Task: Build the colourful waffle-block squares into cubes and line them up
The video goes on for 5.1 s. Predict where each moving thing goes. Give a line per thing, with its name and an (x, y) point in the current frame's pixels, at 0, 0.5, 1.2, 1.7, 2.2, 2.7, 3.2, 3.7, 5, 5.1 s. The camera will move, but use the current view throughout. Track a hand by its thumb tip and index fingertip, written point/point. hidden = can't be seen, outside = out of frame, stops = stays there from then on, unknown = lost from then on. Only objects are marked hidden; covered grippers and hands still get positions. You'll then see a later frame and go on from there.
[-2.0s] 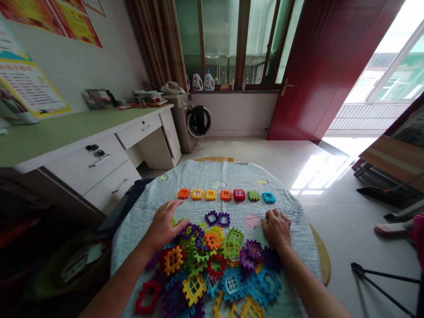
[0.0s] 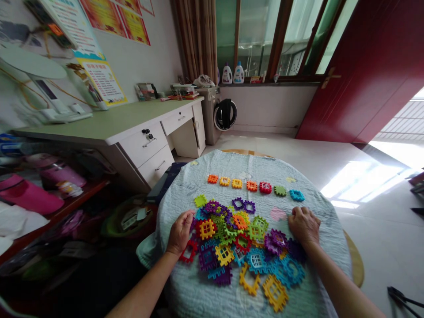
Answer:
yellow-orange window square: (207, 229) (207, 229) (207, 229) (206, 229) (190, 209) (199, 207) (199, 207) (199, 207) hidden hidden
red open-frame square: (189, 252) (189, 252) (189, 252) (189, 252) (189, 252) (188, 252) (186, 253) (188, 220) (195, 208) (195, 208)
red window square: hidden hidden hidden hidden (205, 227) (205, 227) (205, 227) (205, 227) (194, 222) (195, 222)
left hand: (191, 215)/(195, 214) (192, 214)/(195, 214) (192, 217)/(195, 215) (209, 238)/(210, 221) (194, 213)/(191, 202) (187, 263)/(196, 240) (185, 256)/(188, 251) (190, 218)/(191, 215) (196, 227)/(197, 210) (195, 227)/(198, 211)

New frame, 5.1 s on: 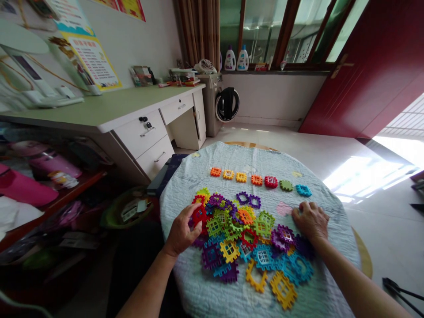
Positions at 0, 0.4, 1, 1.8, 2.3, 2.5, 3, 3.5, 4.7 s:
red window square: (199, 216) (201, 221) (202, 224) (202, 223) (202, 223) (202, 223) (201, 222) (199, 222) (220, 212)
left hand: (199, 223)/(202, 205) (201, 226)/(207, 208) (204, 232)/(209, 216) (204, 230)/(210, 215) (203, 229)/(209, 215) (204, 227)/(208, 215) (200, 232)/(203, 214) (193, 219)/(199, 214) (219, 213)/(219, 209)
right hand: (295, 209)/(300, 210) (296, 209)/(300, 210) (300, 212)/(300, 212) (300, 212)/(300, 213) (299, 211)/(300, 213) (298, 211)/(300, 213) (299, 210)/(299, 212) (207, 230)/(208, 224) (223, 216)/(222, 210)

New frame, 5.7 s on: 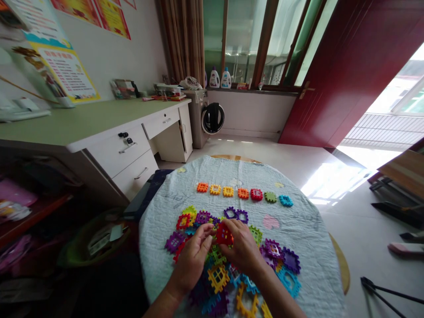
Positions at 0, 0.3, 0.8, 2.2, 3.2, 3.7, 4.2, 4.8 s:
red window square: (225, 235) (258, 201) (256, 192) stops
purple window square: (272, 249) (272, 249) (272, 249) (272, 249) (273, 233) stops
purple waffle square: hidden hidden hidden (268, 257) (268, 257) (268, 257) (273, 242) (277, 236)
left hand: (209, 234)/(211, 224) (176, 218)/(174, 213) (176, 219)/(175, 217) (179, 223)/(180, 221) stops
right hand: (225, 242)/(221, 226) (256, 207)/(255, 197) (256, 198)/(254, 189) (288, 236)/(286, 229) (277, 228)/(271, 230) (273, 270)/(269, 250) (284, 240)/(281, 229) (274, 241)/(276, 229)

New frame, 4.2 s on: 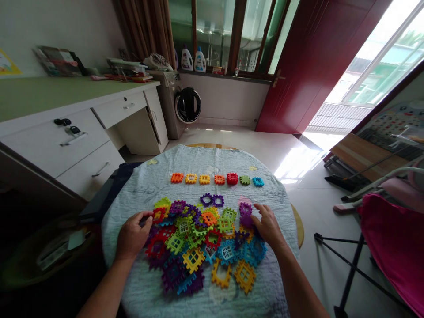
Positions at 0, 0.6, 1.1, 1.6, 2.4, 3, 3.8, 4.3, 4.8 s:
purple window square: (245, 208) (246, 210) (245, 208) (255, 200) (168, 180) (160, 176) stops
right hand: (254, 215)/(252, 207) (246, 218)/(249, 207) (243, 215)/(246, 207) (254, 207)/(254, 199) (165, 187)/(170, 179) (158, 184)/(164, 172) (167, 170)/(172, 160) (157, 183)/(161, 176) (165, 181)/(169, 167)

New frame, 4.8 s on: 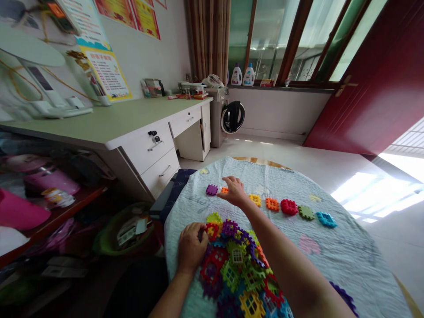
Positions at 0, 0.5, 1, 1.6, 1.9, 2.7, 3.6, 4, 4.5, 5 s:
dark purple open-frame square: (259, 226) (259, 226) (259, 226) (259, 226) (259, 226) (269, 224) (284, 231) stops
dark purple open-frame square: (274, 231) (274, 231) (274, 231) (275, 230) (286, 231) hidden (307, 243) (310, 246) hidden hidden
yellow waffle square stack: (241, 196) (241, 196) (241, 196) (241, 196) (241, 196) (241, 196) (241, 196) (240, 195) (252, 188) (253, 198)
right hand: (219, 195)/(223, 181) (300, 271)/(296, 252) (292, 290)/(287, 266) (279, 232)/(271, 225) (290, 233)/(288, 221) (272, 226)/(270, 229) (297, 242)/(297, 229) (242, 205)/(243, 196) (252, 195)/(252, 186) (253, 206)/(252, 193)

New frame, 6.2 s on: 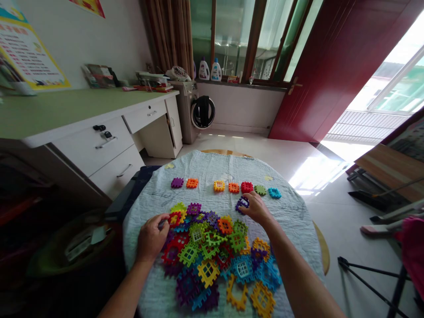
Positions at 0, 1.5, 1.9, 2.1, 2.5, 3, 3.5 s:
dark purple open-frame square: (242, 204) (204, 185) stops
right hand: (242, 209)/(243, 201) (204, 192)/(204, 185) (204, 188)/(205, 175) (228, 187)/(229, 176) (282, 230)/(282, 225) (285, 236)/(282, 235) (279, 254)/(274, 238)

